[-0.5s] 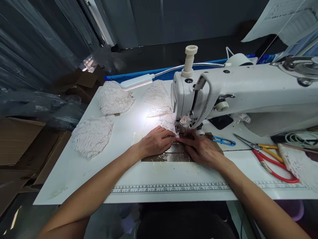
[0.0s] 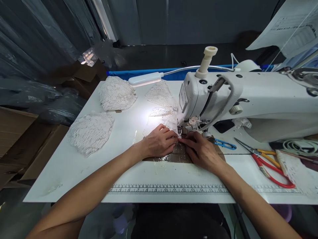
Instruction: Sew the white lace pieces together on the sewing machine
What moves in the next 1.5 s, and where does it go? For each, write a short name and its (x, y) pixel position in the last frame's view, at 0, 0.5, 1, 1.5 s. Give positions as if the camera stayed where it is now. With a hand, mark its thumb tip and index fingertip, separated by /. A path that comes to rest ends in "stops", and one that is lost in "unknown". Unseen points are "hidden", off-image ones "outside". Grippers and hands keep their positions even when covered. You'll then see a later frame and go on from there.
left hand: (174, 144)/(177, 142) (174, 143)/(178, 139) (174, 144)/(178, 136) (174, 140)/(178, 134)
right hand: (188, 147)/(179, 140) (187, 143)/(180, 137) (193, 136)/(188, 132) (200, 141)/(197, 134)

